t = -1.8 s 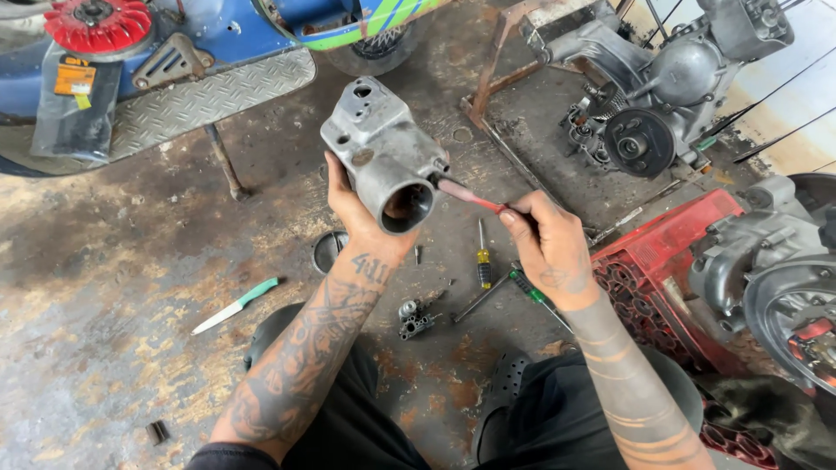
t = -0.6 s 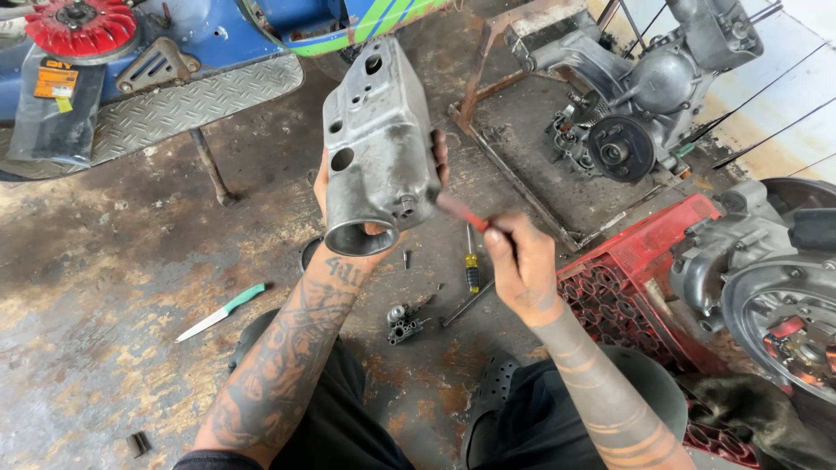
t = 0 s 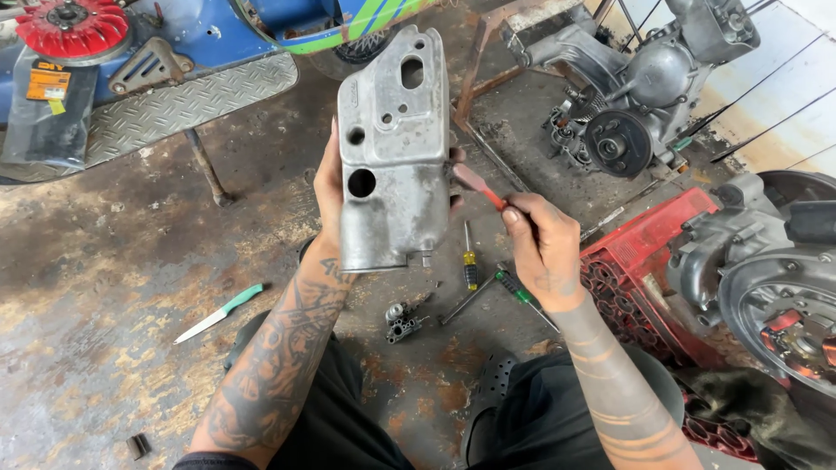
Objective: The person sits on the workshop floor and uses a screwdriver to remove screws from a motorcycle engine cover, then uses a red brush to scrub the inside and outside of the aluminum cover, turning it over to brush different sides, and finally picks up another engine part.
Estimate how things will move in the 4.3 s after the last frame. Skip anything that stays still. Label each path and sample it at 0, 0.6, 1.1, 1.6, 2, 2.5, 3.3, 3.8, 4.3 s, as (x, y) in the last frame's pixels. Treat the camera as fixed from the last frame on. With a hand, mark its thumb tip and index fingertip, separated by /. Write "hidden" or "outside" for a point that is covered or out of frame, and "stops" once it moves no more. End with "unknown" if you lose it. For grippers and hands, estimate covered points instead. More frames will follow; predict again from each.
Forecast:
aluminum engine cover: (395, 150) (403, 155) (432, 173) (434, 175) (433, 172) (427, 164) (435, 180) (455, 186) (462, 194)
red brush: (491, 196) (495, 200) (521, 196) (484, 212) (511, 196) (476, 232) (469, 247) (530, 206) (536, 213)
left hand: (319, 106)/(418, 124) (357, 137)/(430, 121) (370, 137)/(415, 154) (406, 144)/(424, 158) (415, 151)/(422, 157) (441, 172)/(425, 142) (460, 179)/(430, 161) (479, 200)/(452, 159) (480, 235)/(448, 144)
right hand: (511, 215)/(497, 214) (500, 211)/(490, 213) (533, 200)/(534, 195) (506, 202)/(506, 195) (520, 202)/(520, 201) (500, 223)/(500, 217) (494, 237)/(500, 228) (541, 212)/(542, 208) (562, 205)/(554, 208)

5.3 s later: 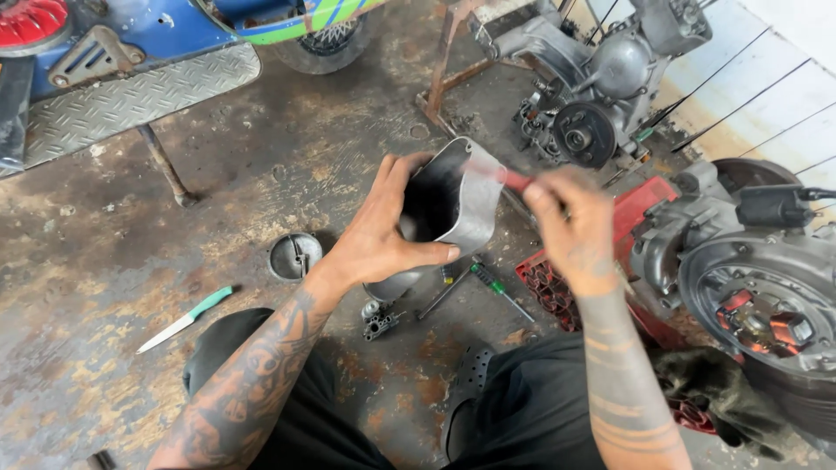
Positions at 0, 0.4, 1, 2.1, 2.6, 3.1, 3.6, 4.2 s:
aluminum engine cover: (444, 211) (442, 197) (430, 190) (404, 211) (407, 214) (333, 158) (396, 212) (420, 180)
red brush: (512, 180) (501, 201) (553, 175) (505, 188) (503, 196) (650, 133) (499, 173) (556, 167)
left hand: (459, 260)/(436, 158) (451, 258)/(429, 148) (441, 248)/(419, 140) (431, 241)/(425, 152) (426, 236)/(436, 161) (375, 188)/(348, 100) (403, 235)/(457, 183) (439, 264)/(401, 163)
right hand: (524, 192)/(518, 195) (525, 193)/(524, 200) (566, 178)/(575, 169) (527, 195)/(528, 186) (521, 203)/(524, 202) (645, 157)/(637, 161) (483, 218)/(477, 183) (510, 204)/(507, 193)

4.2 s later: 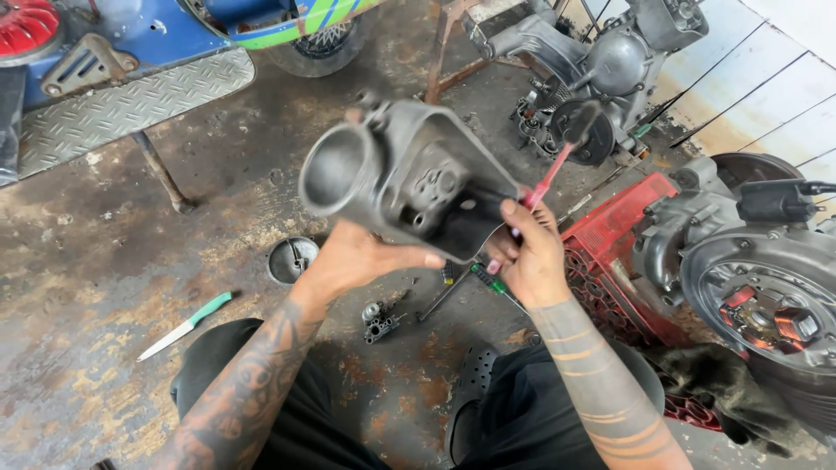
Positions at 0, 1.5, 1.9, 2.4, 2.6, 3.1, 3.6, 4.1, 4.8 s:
aluminum engine cover: (415, 183) (315, 218) (338, 188) (320, 151) (325, 170) (333, 150) (326, 148) (340, 150) (353, 161)
red brush: (554, 167) (433, 219) (424, 216) (415, 213) (446, 187) (437, 204) (425, 219) (451, 203) (468, 205)
left hand: (436, 268)/(396, 166) (357, 205)/(363, 190) (387, 238)/(370, 203) (365, 176)/(313, 147) (350, 156)/(319, 162) (384, 163)/(330, 142) (375, 149)/(317, 132) (396, 166)/(344, 132) (382, 227)/(372, 192)
right hand: (508, 205)/(504, 194) (437, 228)/(436, 220) (443, 222)/(445, 207) (430, 228)/(424, 214) (469, 199)/(462, 175) (454, 214)/(453, 210) (437, 238)/(441, 252) (462, 211)/(464, 203) (466, 209)/(469, 208)

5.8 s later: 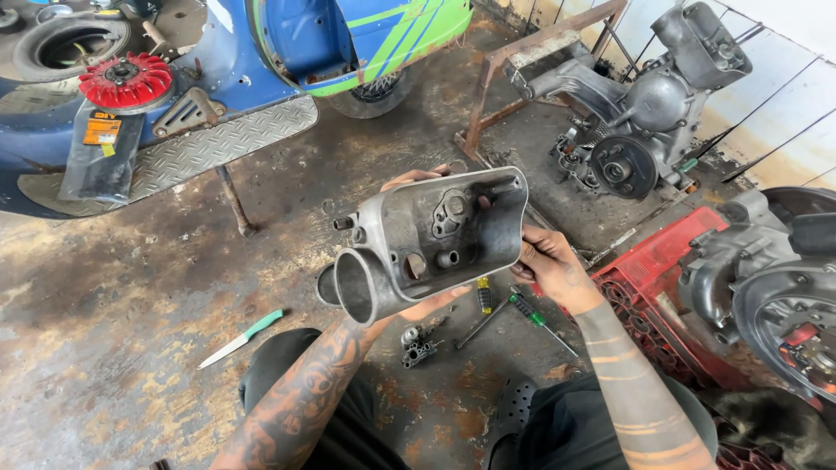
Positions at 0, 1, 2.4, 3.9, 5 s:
aluminum engine cover: (434, 239) (446, 252) (353, 168) (468, 253) (458, 233)
red brush: (546, 233) (542, 246) (493, 232) hidden (494, 252)
left hand: (475, 297)/(426, 189) (491, 300)/(423, 196) (348, 218)/(356, 225) (472, 307)/(488, 201) (467, 290)/(473, 181)
right hand: (514, 237)/(510, 252) (524, 224)/(515, 225) (509, 230)/(529, 272) (509, 243)/(513, 240) (499, 259)/(495, 252)

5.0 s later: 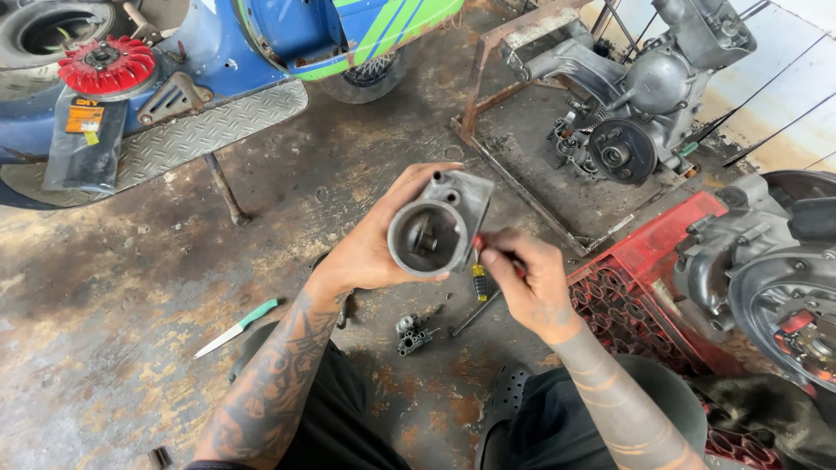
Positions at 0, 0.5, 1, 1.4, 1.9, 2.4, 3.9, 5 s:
aluminum engine cover: (440, 225) (436, 223) (433, 221) (425, 212) (424, 198) (436, 229) (374, 208) (360, 209)
red brush: (481, 243) (488, 222) (490, 214) (462, 232) (467, 227) (514, 216) (447, 263) (426, 292)
left hand: (450, 282)/(455, 171) (447, 279)/(453, 173) (441, 281)/(451, 173) (411, 267)/(418, 214) (417, 257)/(424, 219) (425, 240)/(438, 223) (335, 242)/(347, 196) (316, 237)/(341, 184)
right hand: (486, 251)/(482, 243) (488, 244)/(487, 235) (491, 238)/(492, 228) (488, 239)/(484, 232) (496, 232)/(497, 225) (537, 214)/(538, 221) (476, 267)/(475, 275) (466, 301)/(461, 291)

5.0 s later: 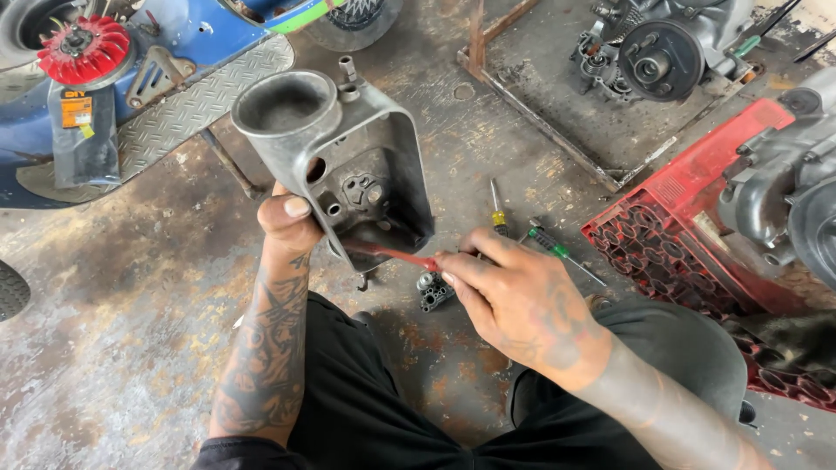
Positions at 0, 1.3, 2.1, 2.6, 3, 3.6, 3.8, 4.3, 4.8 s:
aluminum engine cover: (342, 170) (351, 165) (366, 165) (392, 180) (394, 176) (397, 185) (392, 179) (403, 176) (404, 189)
red brush: (410, 258) (426, 218) (402, 229) (423, 207) (409, 192) (407, 187) (411, 195) (458, 156) (466, 154)
left hand: (299, 207)/(318, 144) (297, 190)/(312, 170) (300, 161)/(332, 148) (329, 151)/(361, 160) (328, 161)/(364, 159) (327, 166)/(366, 157) (323, 158)/(356, 160) (358, 158)/(396, 139) (394, 144)/(405, 142)
right hand: (455, 264)/(449, 253) (469, 239)/(457, 220) (455, 256)/(433, 231) (476, 218)/(458, 210) (460, 219)/(445, 192) (457, 210)/(438, 199) (469, 208)/(454, 196) (507, 170)/(494, 156) (513, 150)/(499, 149)

